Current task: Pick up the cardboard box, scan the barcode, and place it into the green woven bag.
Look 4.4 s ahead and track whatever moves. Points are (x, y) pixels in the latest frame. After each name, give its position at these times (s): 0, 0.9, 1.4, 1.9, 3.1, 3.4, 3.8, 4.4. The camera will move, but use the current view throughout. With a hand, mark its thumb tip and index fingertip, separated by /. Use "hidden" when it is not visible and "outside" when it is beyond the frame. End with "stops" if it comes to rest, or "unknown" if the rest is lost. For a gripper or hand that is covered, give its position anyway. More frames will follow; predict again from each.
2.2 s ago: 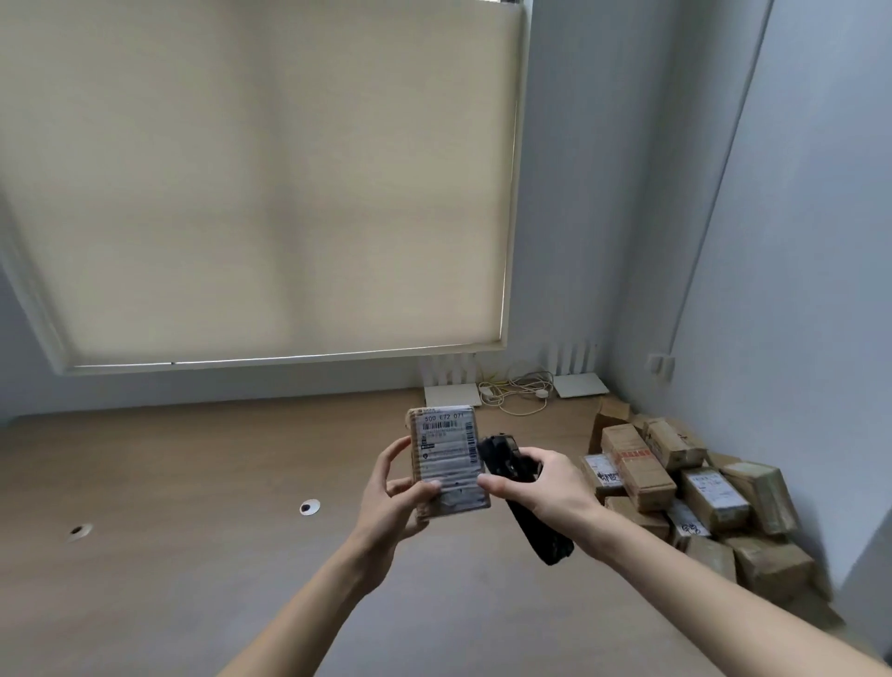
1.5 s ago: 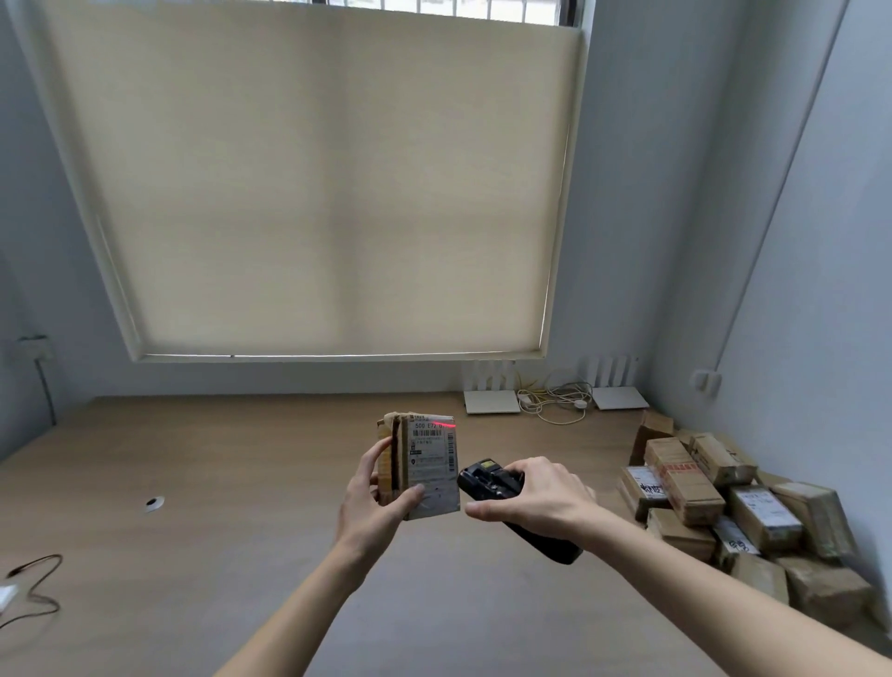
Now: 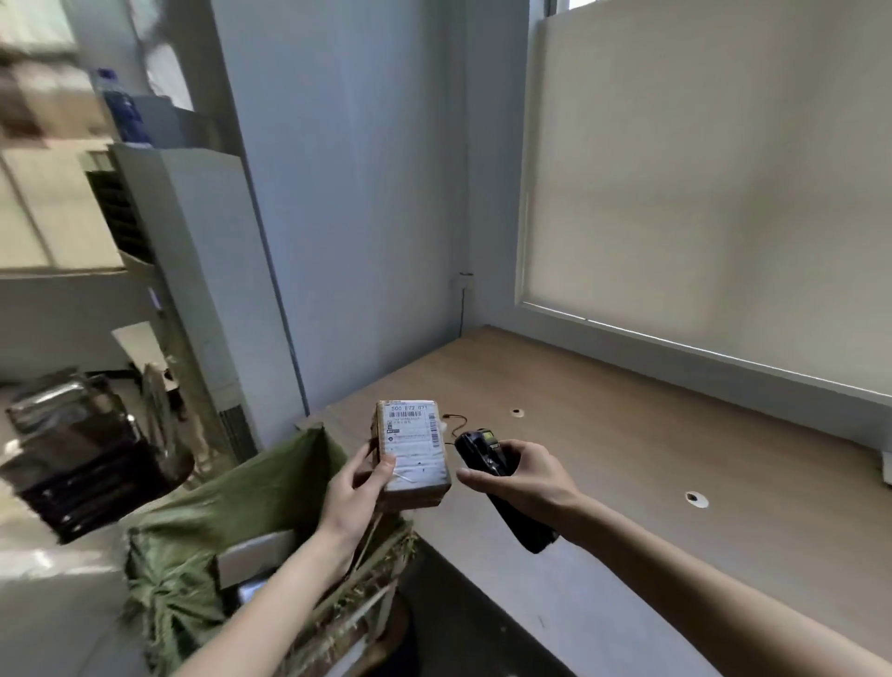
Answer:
black handheld barcode scanner: (506, 490) (317, 486) (345, 486) (513, 453) hidden outside outside outside
small cardboard box with white label: (413, 452) (258, 503) (260, 590) hidden hidden hidden hidden hidden
left hand: (396, 458)/(375, 441) (251, 511)/(241, 504) (265, 515)/(260, 507) (428, 426)/(422, 406) outside outside outside outside
right hand: (456, 470)/(481, 468) (279, 483)/(309, 476) (310, 488)/(336, 472) (479, 450)/(506, 440) unknown

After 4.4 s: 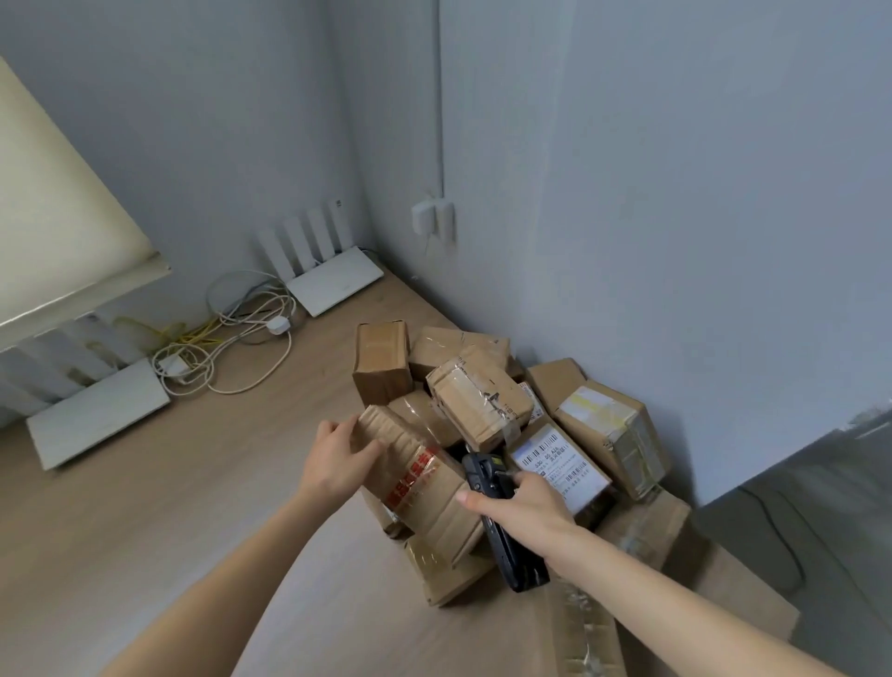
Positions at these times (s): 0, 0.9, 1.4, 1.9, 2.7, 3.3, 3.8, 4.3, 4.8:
black handheld barcode scanner: (505, 521) (640, 585) outside hidden hidden hidden hidden hidden hidden
long cardboard box with red-printed tape: (420, 483) (295, 568) outside hidden hidden hidden hidden hidden hidden
left hand: (382, 436)/(360, 417) outside unknown
right hand: (455, 492)/(501, 477) (525, 587)/(590, 432) unknown

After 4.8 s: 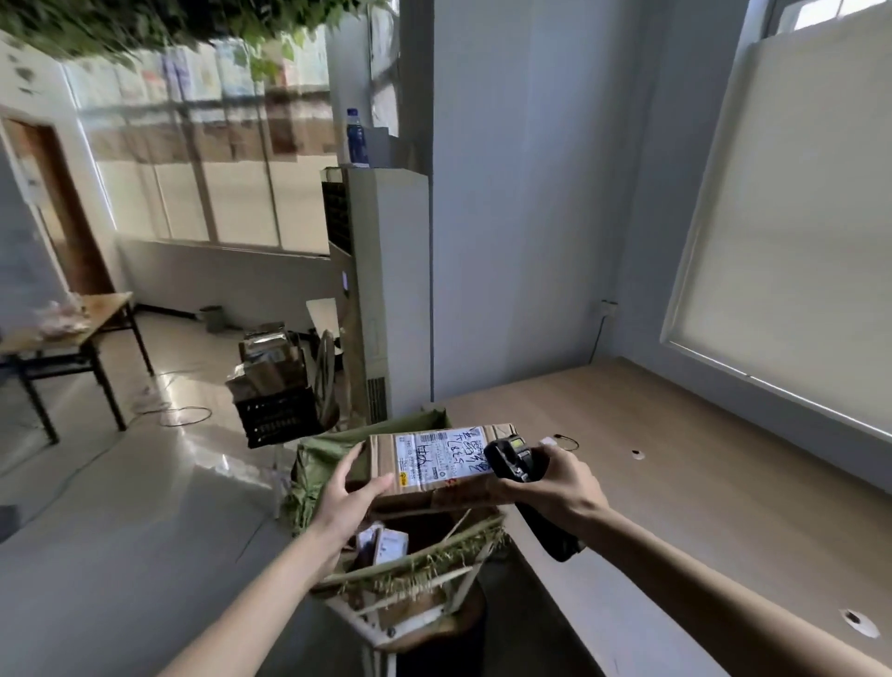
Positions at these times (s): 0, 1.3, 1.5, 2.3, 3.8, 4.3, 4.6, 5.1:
black handheld barcode scanner: (532, 497) (447, 451) (460, 438) (861, 575) hidden hidden hidden hidden
long cardboard box with red-printed tape: (443, 468) (411, 523) stops
left hand: (393, 475)/(364, 441) (374, 467)/(363, 462) (390, 440)/(388, 433) (703, 450)/(706, 429) unknown
right hand: (490, 484)/(520, 478) (422, 443)/(445, 439) (435, 431)/(458, 428) (791, 522)/(858, 547) unknown

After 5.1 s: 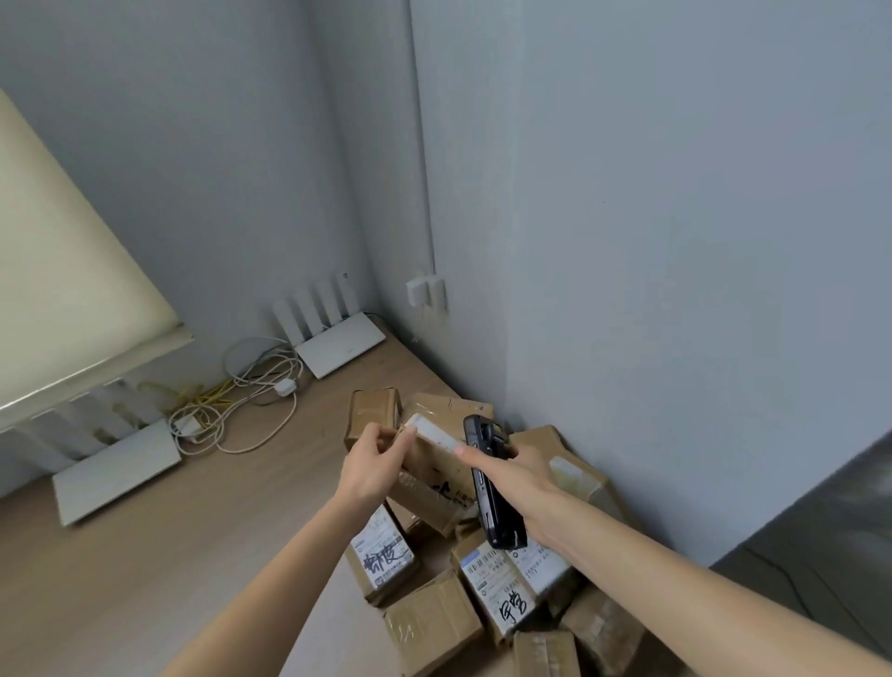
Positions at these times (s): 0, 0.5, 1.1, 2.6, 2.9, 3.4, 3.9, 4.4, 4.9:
black handheld barcode scanner: (495, 482) outside outside outside hidden hidden hidden hidden hidden
taped cardboard box with white label: (435, 472) (281, 580) outside outside hidden hidden hidden hidden hidden
left hand: (412, 425)/(402, 436) outside/(167, 597) unknown
right hand: (452, 448)/(483, 455) outside/(367, 582) unknown

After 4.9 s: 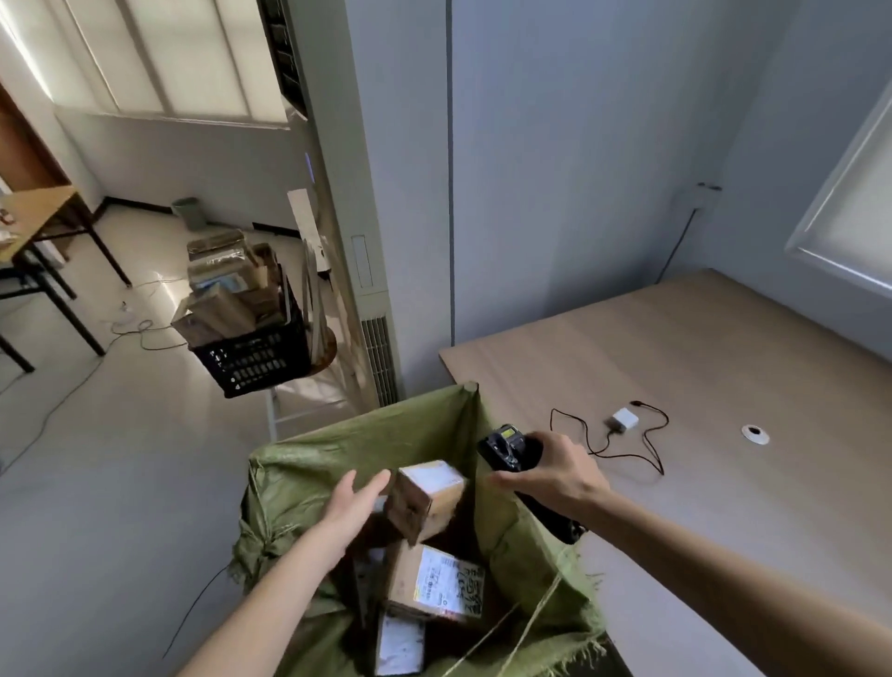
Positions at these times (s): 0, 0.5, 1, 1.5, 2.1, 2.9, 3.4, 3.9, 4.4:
black handheld barcode scanner: (531, 483) (625, 481) hidden hidden hidden hidden hidden hidden hidden
left hand: (385, 465)/(355, 463) (478, 420)/(469, 406) outside unknown
right hand: (484, 476)/(519, 467) (573, 464)/(614, 464) unknown

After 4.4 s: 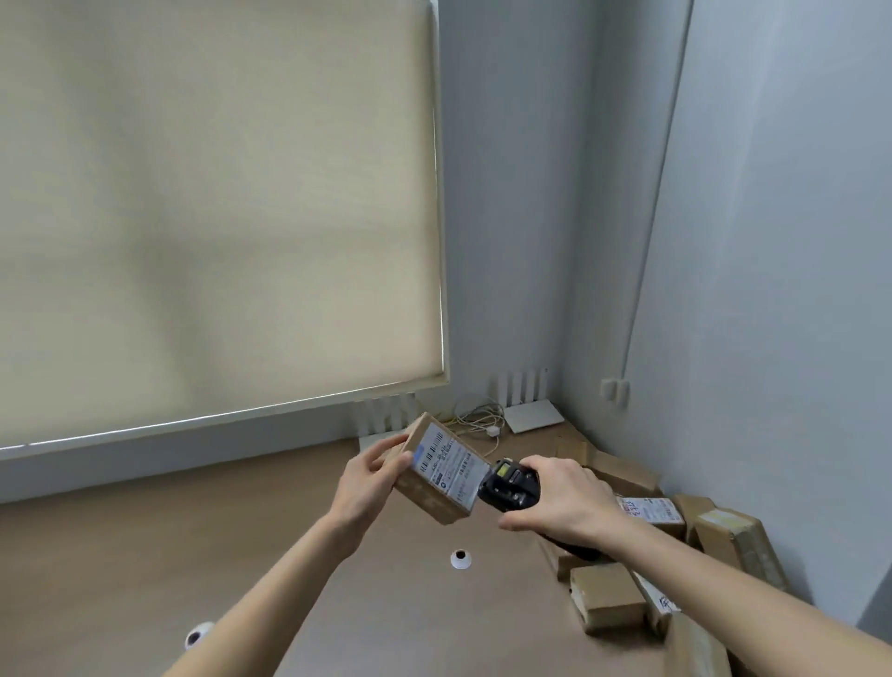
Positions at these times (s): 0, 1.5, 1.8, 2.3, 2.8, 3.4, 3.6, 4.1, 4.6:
black handheld barcode scanner: (537, 508) outside outside hidden hidden hidden hidden hidden outside
small cardboard box with blue-marked label: (442, 469) outside hidden hidden hidden hidden hidden hidden hidden
left hand: (413, 458)/(417, 439) outside unknown
right hand: (493, 522)/(511, 475) outside unknown

